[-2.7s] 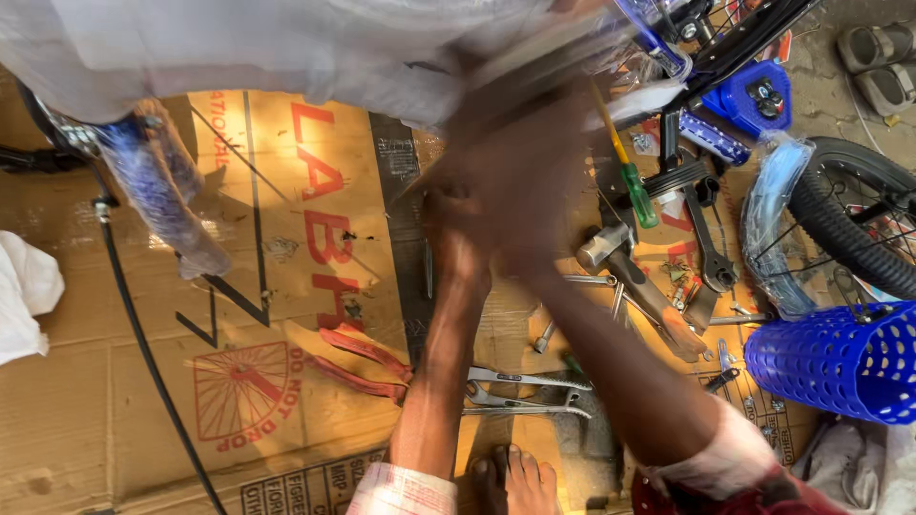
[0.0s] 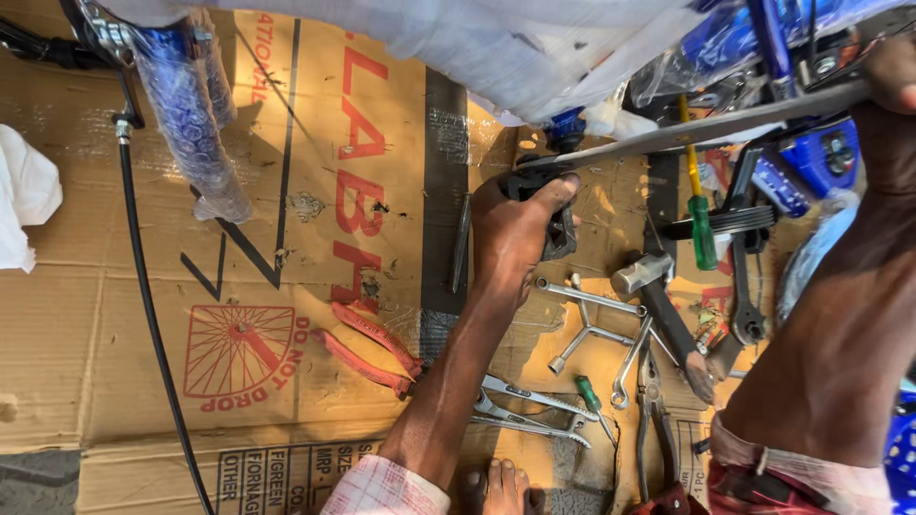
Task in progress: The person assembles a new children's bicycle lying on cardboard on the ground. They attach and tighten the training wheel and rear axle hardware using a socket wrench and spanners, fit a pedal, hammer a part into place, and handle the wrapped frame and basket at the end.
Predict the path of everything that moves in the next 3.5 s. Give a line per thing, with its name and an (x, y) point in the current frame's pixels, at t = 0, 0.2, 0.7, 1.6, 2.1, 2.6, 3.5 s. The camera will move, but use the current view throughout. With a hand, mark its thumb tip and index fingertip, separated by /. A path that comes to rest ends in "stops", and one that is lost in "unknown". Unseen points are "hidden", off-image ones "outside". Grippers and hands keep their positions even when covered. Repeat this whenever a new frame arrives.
long flat steel spanner: (701, 132) (655, 116) (529, 90) (349, 52) (207, 96) (584, 275) (621, 328)
black and silver pedal: (547, 215) (547, 214) (557, 209) (535, 179) (540, 188) (530, 207) (517, 205)
left hand: (574, 183)/(566, 184) (574, 181)/(564, 185) (582, 177)/(571, 186) (560, 175)/(547, 150) (555, 170)/(552, 147) (568, 176)/(550, 170) outside
right hand: outside (794, 7)/(814, 79) (327, 27)/(417, 73) (383, 119)/(407, 95) (340, 101)/(394, 81) (595, 284)/(613, 284) (696, 322)/(694, 323)

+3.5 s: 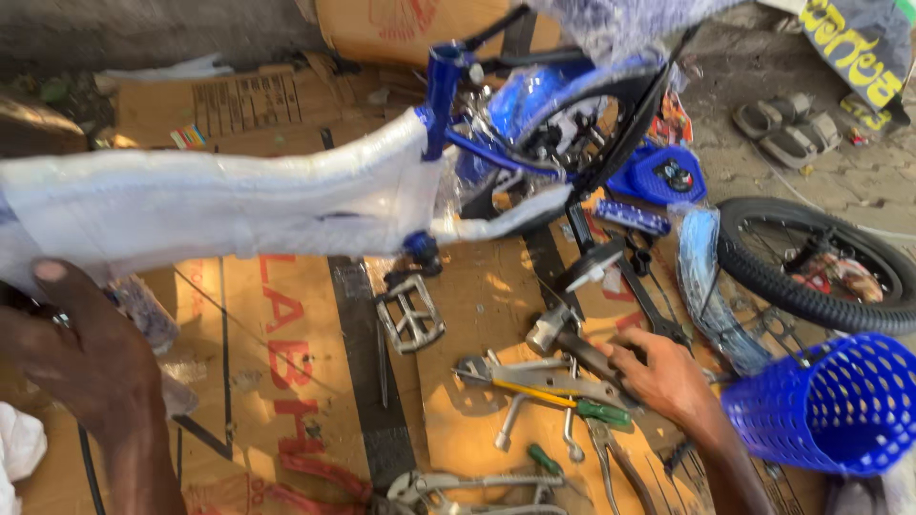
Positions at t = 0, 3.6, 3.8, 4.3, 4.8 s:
plastic-wrapped blue saddle: hidden hidden hidden (740, 67) (911, 119)
right hand: (602, 352)/(611, 354) (674, 76)/(649, 70) (656, 85)/(634, 84) outside outside

